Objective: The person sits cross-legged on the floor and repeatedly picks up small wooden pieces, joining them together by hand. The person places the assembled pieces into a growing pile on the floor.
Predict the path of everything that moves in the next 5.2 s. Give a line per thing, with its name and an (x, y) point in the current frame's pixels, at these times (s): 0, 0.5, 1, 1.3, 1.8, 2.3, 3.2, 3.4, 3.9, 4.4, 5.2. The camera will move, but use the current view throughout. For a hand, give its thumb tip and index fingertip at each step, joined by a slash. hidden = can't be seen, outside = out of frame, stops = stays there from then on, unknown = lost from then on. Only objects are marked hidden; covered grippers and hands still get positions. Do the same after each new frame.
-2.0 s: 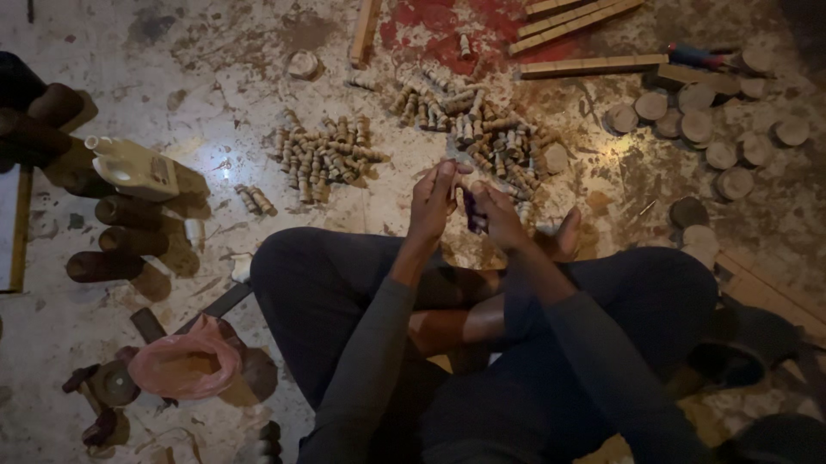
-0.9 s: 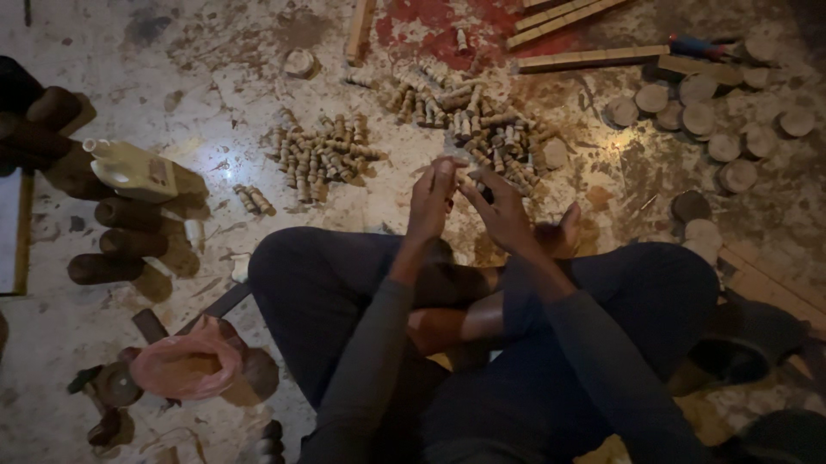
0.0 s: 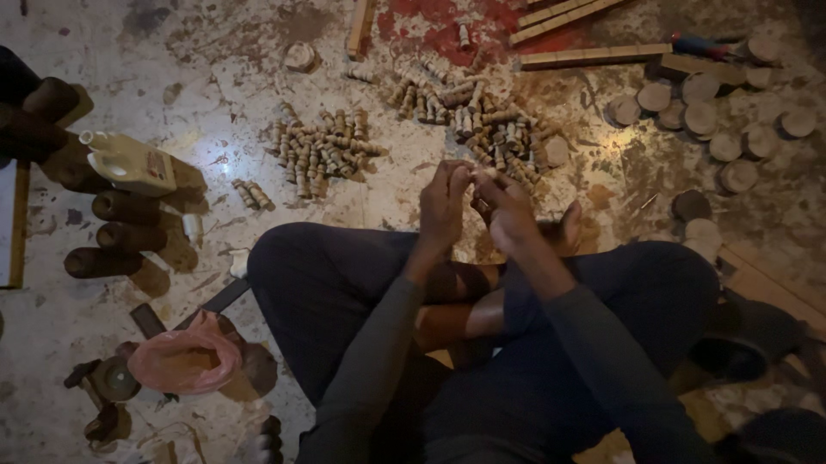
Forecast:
small turned wooden spindle: (474, 179) (474, 168) (461, 161) (467, 170) (468, 183) (469, 174) (451, 186) (444, 189) (455, 186) (448, 194) (450, 195)
small reddish sandpaper scrap: (466, 169) (460, 163) (447, 151) (462, 158) (459, 166) (450, 158) (435, 167) stops
left hand: (461, 169)/(467, 165) (451, 163)/(471, 161) (441, 159)/(448, 144) (454, 164)/(464, 156) (456, 168)/(462, 163) (442, 164)/(454, 161) (425, 158)/(442, 166) (418, 160)/(438, 175) (434, 166)/(447, 170) (422, 165)/(438, 180) (426, 163)/(442, 169)
right hand: (485, 176)/(477, 172) (476, 171)/(473, 170) (466, 181)/(467, 165) (467, 183)/(466, 179) (473, 184)/(460, 189) (472, 167)/(463, 189) (458, 197)/(463, 185) (452, 200)/(452, 185) (464, 177)/(459, 192) (449, 200)/(459, 194) (451, 204)/(453, 191)

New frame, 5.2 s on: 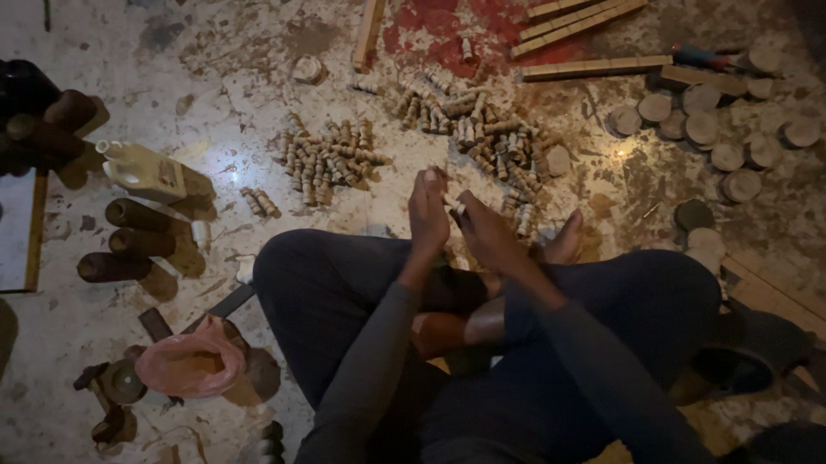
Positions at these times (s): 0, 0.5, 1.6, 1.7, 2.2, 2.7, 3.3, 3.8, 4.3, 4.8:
small turned wooden spindle: (453, 204) (456, 203) (457, 188) (464, 183) (461, 185) (463, 196) (459, 203) (465, 204) (467, 206) (481, 202)
small reddish sandpaper scrap: (439, 177) (445, 171) (436, 172) (435, 175) (445, 178) (454, 188) (450, 190) (456, 188) (458, 195) (472, 196)
left hand: (429, 172)/(445, 178) (438, 174)/(446, 170) (423, 169)/(443, 179) (417, 170)/(439, 174) (436, 180)/(452, 174) (448, 186)/(456, 175) (439, 189)/(458, 193) (452, 189)/(461, 187) (449, 187)/(464, 197) (470, 204)/(472, 191)
right hand: (454, 212)/(456, 200) (461, 200)/(457, 214) (466, 192)/(468, 184) (470, 190)/(474, 180) (465, 192)/(468, 184) (471, 200)/(463, 205) (465, 210)/(466, 201) (470, 208)/(468, 223) (473, 216)/(475, 205) (487, 200)/(475, 206)

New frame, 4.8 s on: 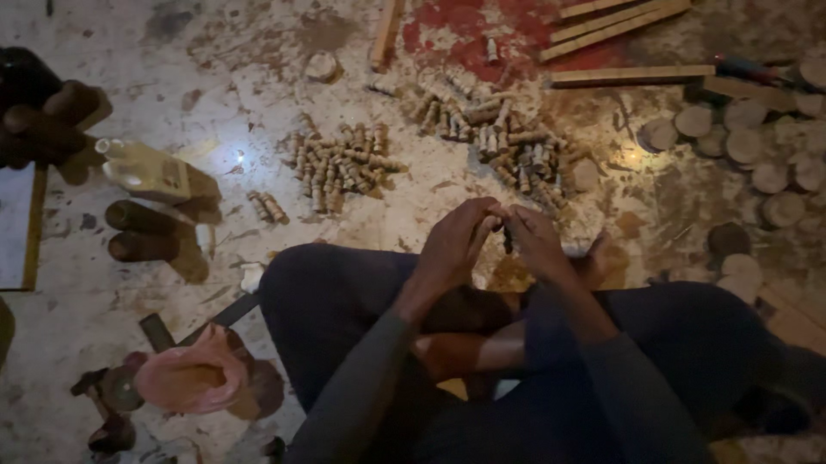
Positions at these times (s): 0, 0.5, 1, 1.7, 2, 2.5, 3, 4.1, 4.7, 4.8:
small turned wooden spindle: (501, 215) (483, 223) (475, 221) (497, 215) (482, 229) (487, 216) (488, 217) (477, 223) stops
small reddish sandpaper scrap: (493, 210) (471, 209) (455, 203) (481, 214) (472, 218) (482, 201) (483, 207) (469, 198) stops
left hand: (491, 220)/(493, 205) (468, 204)/(478, 209) (445, 203)/(460, 199) (481, 212)/(493, 216) (469, 210)/(482, 220) (474, 203)/(482, 186) (481, 212)/(485, 207) (456, 199)/(476, 197) stops
right hand: (506, 212)/(492, 217) (484, 231)/(491, 219) (479, 230)/(488, 216) (493, 224)/(496, 210) (482, 234)/(485, 216) (495, 218)/(492, 206) (487, 235)/(487, 222) (484, 236)/(490, 220) (487, 222)/(483, 231) (485, 229)/(477, 225)

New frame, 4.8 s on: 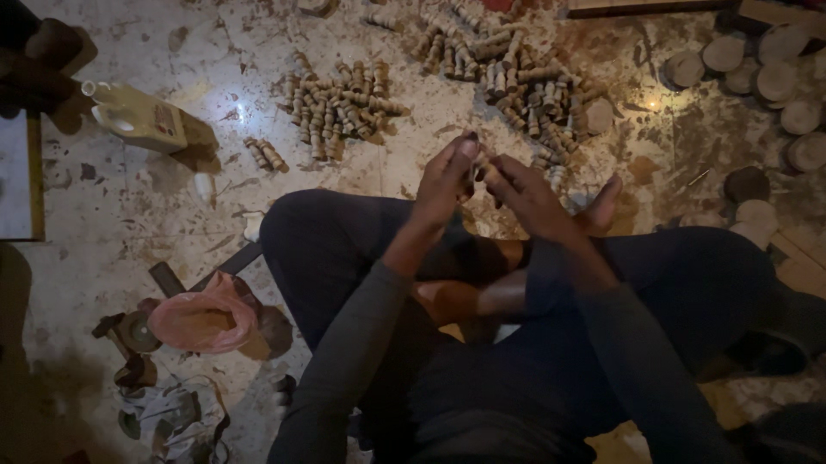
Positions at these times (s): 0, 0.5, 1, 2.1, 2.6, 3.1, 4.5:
small turned wooden spindle: (485, 164) (477, 164) (361, 149) hidden hidden hidden hidden
small reddish sandpaper scrap: (471, 140) (463, 152) (425, 144) (476, 138) (479, 139) (467, 137) (455, 134)
left hand: (467, 142)/(485, 142) (464, 158)/(473, 154) (423, 152)/(430, 146) (468, 141)/(480, 128) (475, 148)/(478, 141) (463, 140)/(470, 137) (449, 134)/(459, 124)
right hand: (490, 176)/(483, 172) (487, 174)/(487, 158) (542, 153)/(558, 127) (487, 161)/(485, 161) (488, 164)/(492, 140) (485, 159)/(479, 180) (487, 154)/(477, 162)

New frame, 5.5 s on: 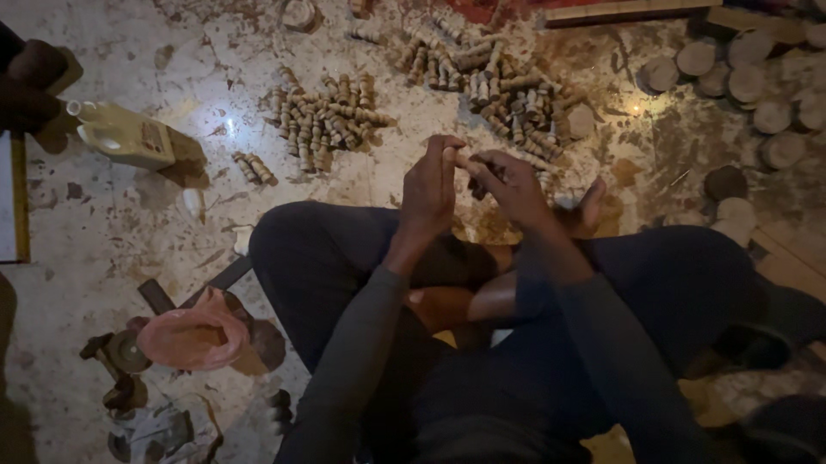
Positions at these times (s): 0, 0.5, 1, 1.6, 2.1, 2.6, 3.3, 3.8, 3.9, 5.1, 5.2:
small reddish sandpaper scrap: (453, 148) (463, 154) (458, 151) (463, 149) (467, 151) (464, 149) (462, 148) (461, 147) (461, 147) (471, 150) (470, 150)
left hand: (449, 152)/(456, 145) (458, 155)/(465, 149) (452, 152)/(463, 149) (459, 150)/(467, 148) (461, 154)/(469, 150) (461, 157)/(466, 148) (458, 154)/(463, 146) (458, 152)/(464, 147) (459, 155)/(465, 150) (464, 153)/(472, 139) (465, 154)/(472, 141)
right hand: (475, 164)/(467, 163) (477, 161)/(467, 173) (467, 173)/(462, 181) (474, 174)/(463, 182) (472, 181)/(468, 186) (471, 186)/(465, 187) (474, 178)/(477, 170) (474, 160)/(476, 177) (473, 159)/(480, 177) (468, 178)/(470, 175) (466, 177)/(468, 176)

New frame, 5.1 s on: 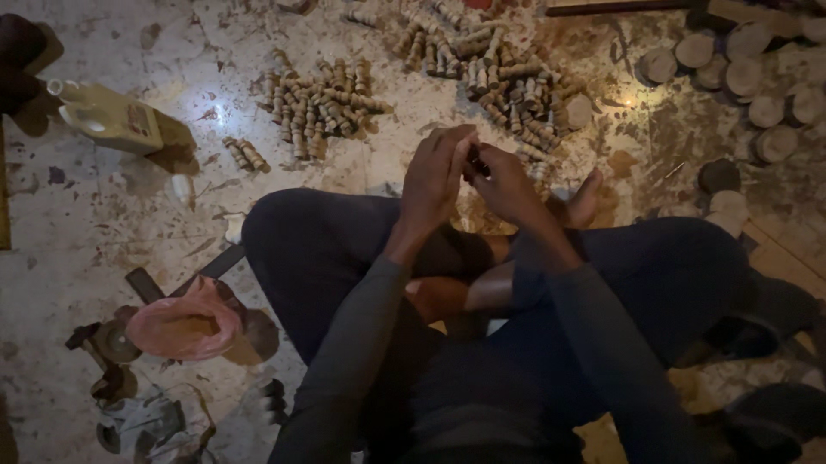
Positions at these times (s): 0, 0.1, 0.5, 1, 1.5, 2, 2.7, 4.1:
small reddish sandpaper scrap: (469, 139) (468, 139) (460, 136) (467, 135) (467, 136) (462, 135) (452, 137) (457, 130)
left hand: (462, 141)/(470, 128) (463, 143)/(470, 129) (455, 135)/(467, 132) (466, 138)/(468, 133) (463, 148)/(468, 138) (457, 141)/(462, 137) (443, 134)/(453, 131) (452, 136)/(458, 127)
right hand: (465, 168)/(466, 165) (462, 167)/(464, 166) (475, 153)/(476, 161) (494, 132)/(496, 168) (489, 141)/(485, 166) (484, 138)/(470, 162) (474, 151)/(467, 146) (477, 147)/(471, 136)

